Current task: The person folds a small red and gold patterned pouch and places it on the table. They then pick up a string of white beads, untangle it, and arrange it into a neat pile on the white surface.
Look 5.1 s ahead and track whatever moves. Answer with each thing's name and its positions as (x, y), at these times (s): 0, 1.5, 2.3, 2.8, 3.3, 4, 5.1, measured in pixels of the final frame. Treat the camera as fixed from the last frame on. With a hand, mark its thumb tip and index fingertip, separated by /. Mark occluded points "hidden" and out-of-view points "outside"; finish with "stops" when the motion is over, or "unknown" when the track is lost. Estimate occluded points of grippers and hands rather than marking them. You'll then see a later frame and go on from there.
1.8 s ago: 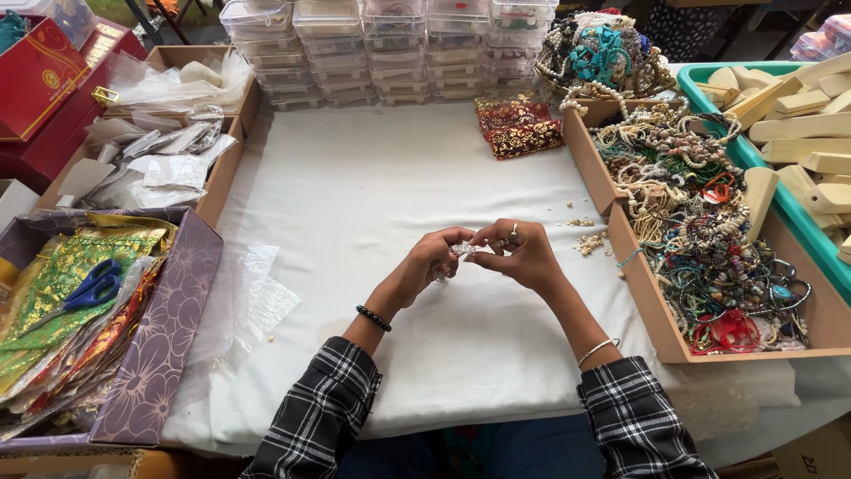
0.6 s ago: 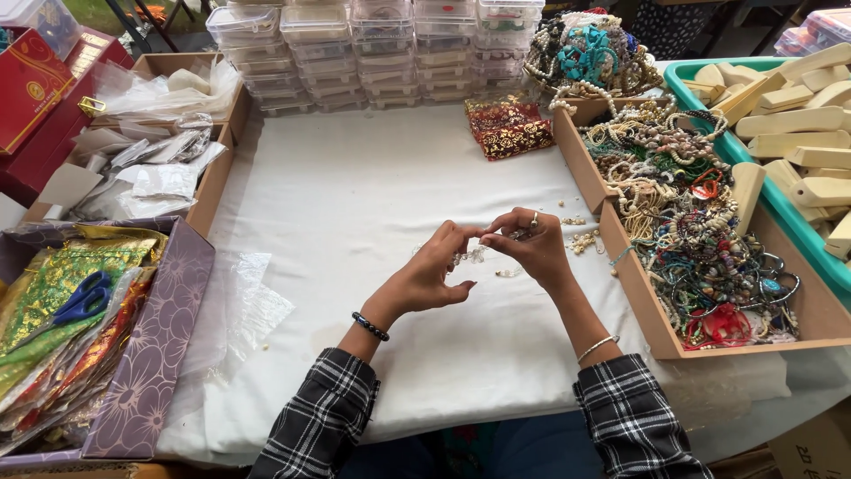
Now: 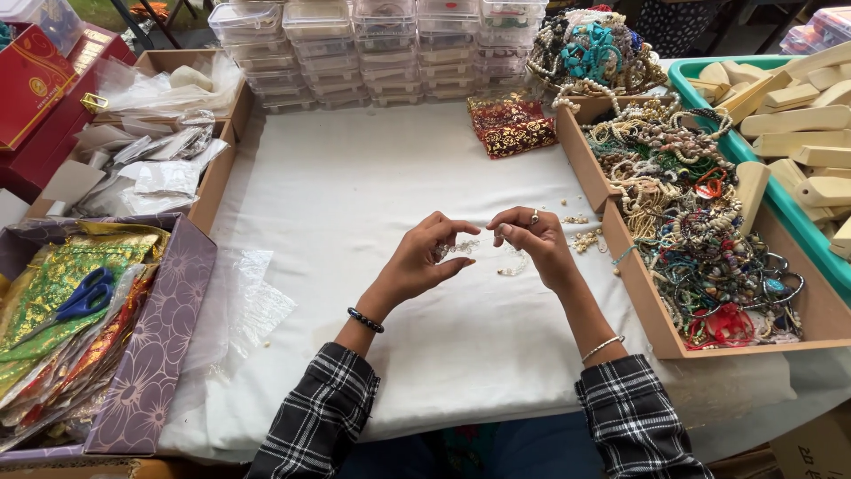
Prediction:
string of clear white beads: (473, 243) (457, 251) (464, 242) (461, 242) (451, 246) (466, 246) (466, 239)
left hand: (473, 265)/(477, 233) (461, 245)/(445, 249) (457, 242)/(453, 246) (458, 243)/(445, 243) (458, 245)/(448, 228) (464, 247)/(461, 260) (441, 239)/(450, 237)
right hand: (505, 229)/(492, 228) (472, 246)/(476, 241) (470, 241)/(470, 242) (472, 239)/(472, 237) (473, 241)/(471, 235) (477, 243)/(491, 243) (493, 239)/(484, 219)

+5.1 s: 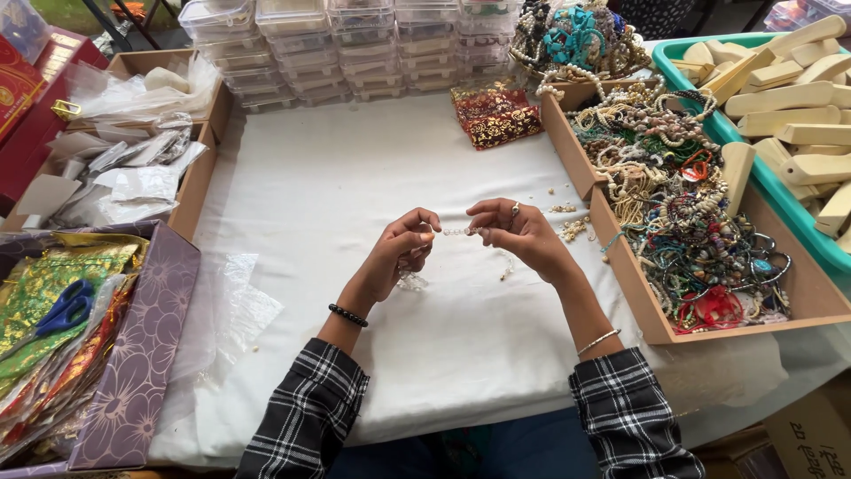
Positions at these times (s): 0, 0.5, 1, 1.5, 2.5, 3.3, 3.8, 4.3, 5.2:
string of clear white beads: (453, 233) (448, 234) (450, 234) (451, 237) (440, 236) (445, 232) (457, 240) (458, 229) (422, 228)
left hand: (428, 234)/(437, 232) (428, 229)/(432, 225) (436, 237)/(426, 227) (438, 243)/(424, 229) (418, 229)/(450, 221) (446, 234)/(444, 219) (464, 245)/(471, 246) (444, 227)/(455, 234) (357, 191)/(367, 163)
right hand: (481, 232)/(471, 212) (479, 225)/(469, 219) (482, 225)/(472, 216) (481, 225)/(472, 214) (474, 239)/(466, 219) (477, 234)/(473, 219) (467, 241)/(475, 234) (475, 232)/(473, 220) (504, 219)/(503, 205)

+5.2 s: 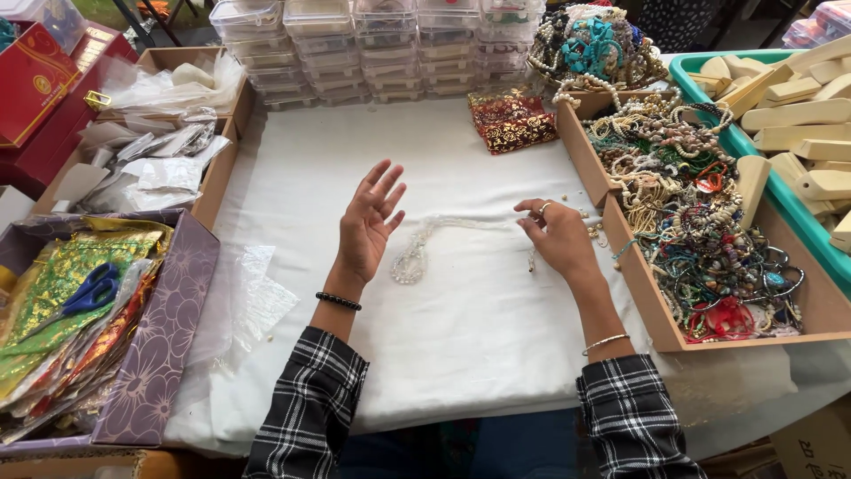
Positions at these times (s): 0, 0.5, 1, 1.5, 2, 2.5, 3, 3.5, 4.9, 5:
string of clear white beads: (436, 228) (451, 230) (439, 224) (445, 196) (479, 246) (478, 265) (455, 242) (455, 234) (438, 233) (437, 236)
left hand: (377, 189)/(386, 162) (425, 246)/(414, 249) (391, 207)/(409, 219) (398, 217)/(415, 189) (437, 259)/(465, 234) (437, 261)/(451, 265) (427, 242)/(429, 244) (423, 240)/(429, 225) (411, 204)/(442, 213) (410, 203)/(445, 208)
right hand: (517, 222)/(516, 208) (525, 236)/(531, 227) (574, 195)/(566, 192) (552, 196)/(542, 187) (530, 304)/(505, 307) (552, 244)/(543, 245) (471, 217)/(464, 214) (476, 203)/(468, 180) (456, 228)/(440, 210) (459, 231)/(435, 209)

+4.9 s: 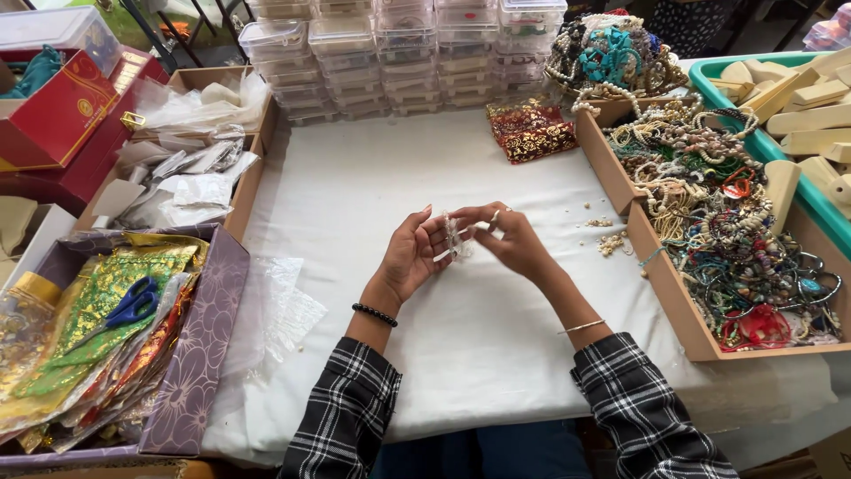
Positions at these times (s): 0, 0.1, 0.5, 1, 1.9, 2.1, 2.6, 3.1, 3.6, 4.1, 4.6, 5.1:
string of clear white beads: (453, 237) (452, 239) (406, 231) (423, 203) (477, 229) (483, 248) (460, 252) (428, 243) (449, 264) (484, 222) (453, 255) (447, 260)
left hand: (427, 208)/(457, 217) (425, 207)/(460, 212) (349, 197)/(371, 185) (332, 206)/(340, 207) (406, 211)/(457, 219) (453, 228)/(507, 257) (435, 233)/(480, 233) (413, 219)/(433, 218) (440, 227)/(469, 243) (420, 226)/(444, 215) (432, 237)/(460, 230) (412, 245)/(449, 230)
right hand: (472, 232)/(456, 214) (474, 235)/(450, 213) (456, 252)/(455, 240) (509, 185)/(502, 181) (540, 182)/(533, 169) (522, 195)/(511, 181) (480, 220)/(469, 211) (484, 208)/(448, 220) (465, 236)/(439, 234) (507, 204)/(478, 196) (512, 194)/(468, 195) (473, 251)/(440, 259)

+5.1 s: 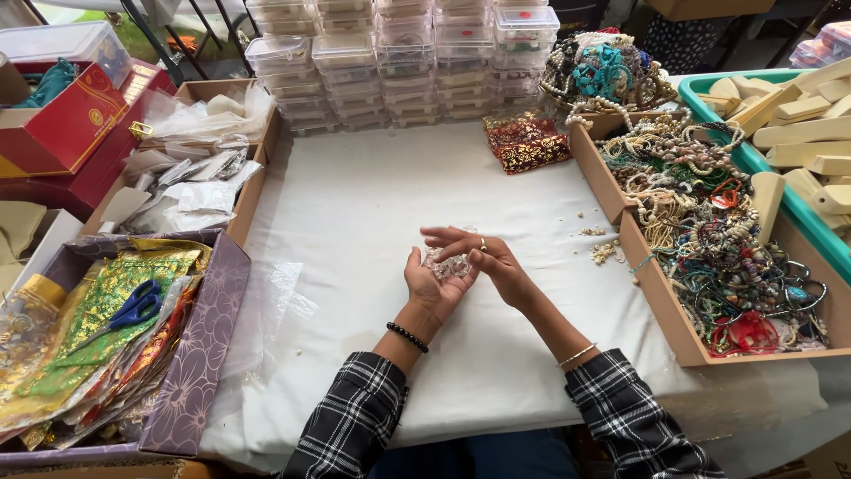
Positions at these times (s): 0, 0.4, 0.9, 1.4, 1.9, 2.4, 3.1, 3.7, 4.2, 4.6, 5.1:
string of clear white beads: (448, 266) (434, 257) (440, 268) (484, 237) (467, 279) (423, 251) (463, 249) (473, 257) (462, 276) (437, 248) (450, 269)
left hand: (414, 251)/(451, 236) (406, 244)/(438, 229) (393, 222)/(440, 231) (419, 224)/(443, 207) (445, 243)/(481, 238) (388, 220)/(416, 214) (389, 216)/(426, 213) (442, 250)/(476, 241) (437, 244)/(472, 239) (396, 229)/(425, 229) (408, 221)/(453, 256)
right hand: (473, 255)/(442, 263) (479, 227)/(459, 227) (468, 238)/(431, 259) (509, 212)/(476, 208) (505, 210)/(483, 207) (464, 231)/(429, 254) (486, 222)/(452, 231) (501, 218)/(485, 233) (471, 254)/(443, 241) (482, 225)/(474, 205) (466, 246)/(437, 253)

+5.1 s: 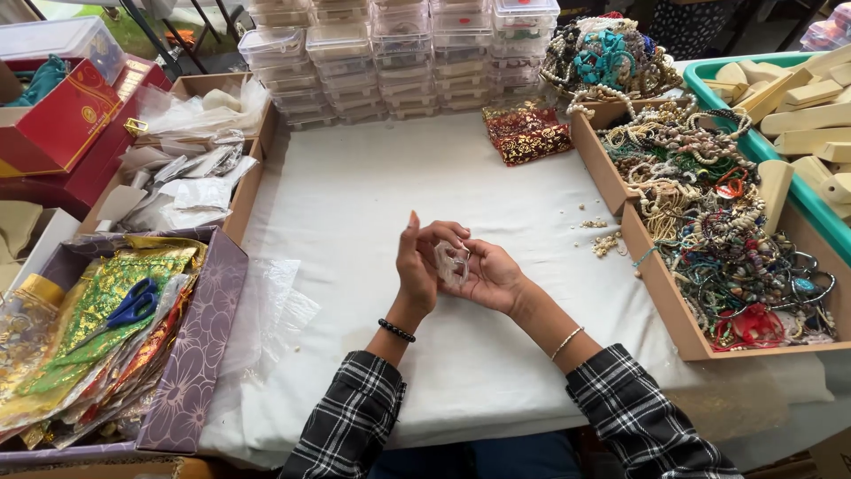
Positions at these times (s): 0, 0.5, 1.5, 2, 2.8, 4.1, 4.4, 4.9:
string of clear white beads: (451, 263) (440, 240) (464, 272) (452, 266) (446, 270) (485, 254) (484, 257) (488, 250)
left hand: (408, 215)/(453, 250) (488, 275)/(488, 280) (446, 246)/(475, 244) (427, 238)/(462, 231) (393, 221)/(431, 233) (435, 240)/(474, 237) (437, 243)/(475, 240) (444, 246)/(485, 241)
right hand: (467, 240)/(438, 247) (474, 232)/(447, 235) (512, 206)/(482, 227) (459, 244)/(446, 244) (464, 251)/(434, 262) (507, 220)/(479, 215) (512, 215)/(483, 209) (525, 209)/(497, 200)

